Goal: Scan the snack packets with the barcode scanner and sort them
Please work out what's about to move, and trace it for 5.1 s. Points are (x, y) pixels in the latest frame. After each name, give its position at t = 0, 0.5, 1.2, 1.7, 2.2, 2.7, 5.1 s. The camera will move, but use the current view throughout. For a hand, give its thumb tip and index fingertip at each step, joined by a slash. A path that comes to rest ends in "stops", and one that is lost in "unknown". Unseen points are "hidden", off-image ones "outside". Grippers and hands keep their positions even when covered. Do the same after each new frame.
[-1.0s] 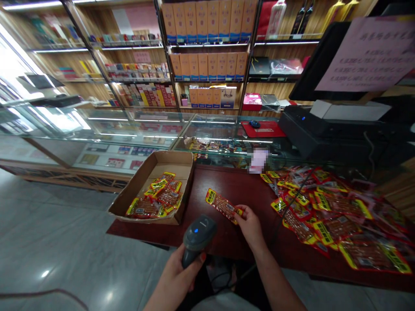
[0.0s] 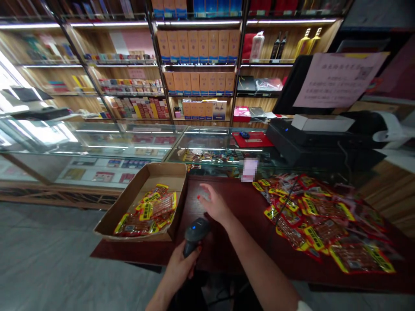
gray handheld barcode scanner: (195, 233) (195, 232) (196, 231) (197, 235) (212, 260) (215, 255) (178, 250)
yellow-edged spicy strip packet: (292, 236) (258, 221) (228, 214) (228, 213) (225, 213) (225, 214) (157, 215)
left hand: (203, 244)/(200, 246) (204, 243)/(200, 246) (204, 244)/(200, 246) (205, 249)/(201, 248) (224, 286)/(215, 283) (228, 276)/(218, 277) (188, 262)/(186, 266)
right hand: (199, 193)/(201, 185) (232, 229)/(232, 218) (234, 224)/(234, 217) (236, 211)/(236, 208) (236, 210)/(235, 206) (235, 211)/(234, 207) (252, 204)/(248, 195)

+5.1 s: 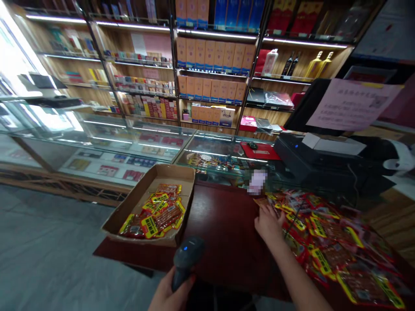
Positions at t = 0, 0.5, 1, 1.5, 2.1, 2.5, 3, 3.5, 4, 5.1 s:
gray handheld barcode scanner: (187, 257) (201, 258) (210, 265) (214, 264) (207, 269) (208, 273) (217, 268) (214, 261) (221, 263) (204, 267)
small clear snack packet: hidden (258, 231) (251, 237) (250, 242) (245, 230) (169, 239) stops
yellow-edged spicy strip packet: (265, 206) (246, 226) (253, 224) (253, 224) (253, 224) (253, 224) (247, 239) (239, 235) (239, 233) (214, 203)
left hand: (199, 272)/(194, 276) (214, 276)/(205, 277) (225, 286)/(215, 284) (227, 286)/(216, 281) (221, 290)/(211, 284) (223, 296)/(212, 291) (231, 291)/(219, 284) (229, 280)/(218, 278) (238, 288)/(225, 286) (220, 288)/(210, 286)
right hand: (260, 216)/(255, 206) (253, 236)/(247, 229) (245, 240)/(245, 226) (241, 247)/(240, 230) (230, 231)/(232, 214) (214, 210)/(215, 199) (242, 229)/(248, 216) (244, 238)/(247, 234) (244, 236)/(245, 231) (220, 207)/(220, 202)

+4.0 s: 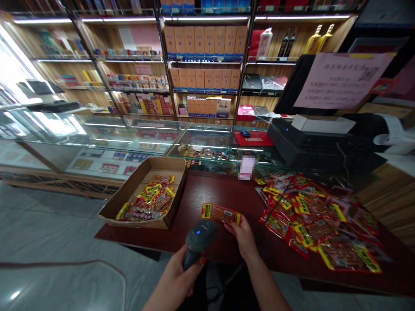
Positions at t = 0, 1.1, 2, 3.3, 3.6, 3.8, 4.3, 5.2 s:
gray handheld barcode scanner: (200, 238) (185, 243) (196, 244) (194, 246) (200, 248) (201, 248) (202, 251) (189, 248)
yellow-edged spicy strip packet: (221, 214) (196, 188) (163, 174) stops
small red snack packet: (278, 225) (278, 225) (272, 225) (228, 215) (227, 216) (227, 216) (227, 216) (160, 179)
left hand: (211, 256)/(205, 258) (196, 257)/(192, 259) (205, 259)/(201, 261) (204, 262)/(199, 263) (208, 266)/(202, 263) (208, 267)/(203, 263) (207, 272)/(205, 265) (195, 264)/(192, 265)
right hand: (229, 218)/(231, 214) (203, 192)/(204, 187) (250, 225)/(261, 218) (228, 213)/(227, 212) (232, 214)/(228, 217) (231, 214)/(228, 218) (232, 214)/(229, 218) (229, 187)/(235, 179)

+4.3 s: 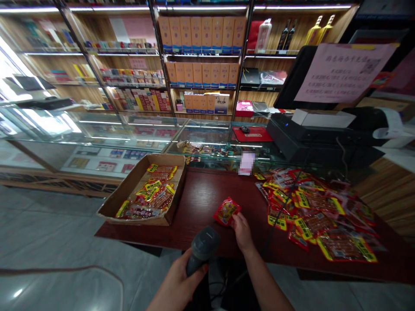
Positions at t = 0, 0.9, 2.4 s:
gray handheld barcode scanner: (204, 247) (190, 244) (193, 245)
small red snack packet: (228, 212) (159, 176) (159, 176)
small clear snack packet: (262, 191) (262, 191) (223, 210)
left hand: (209, 267)/(207, 260) (197, 259)/(194, 260) (201, 261)/(196, 259)
right hand: (232, 209)/(229, 214) (229, 183)/(235, 175) (228, 211)/(225, 208)

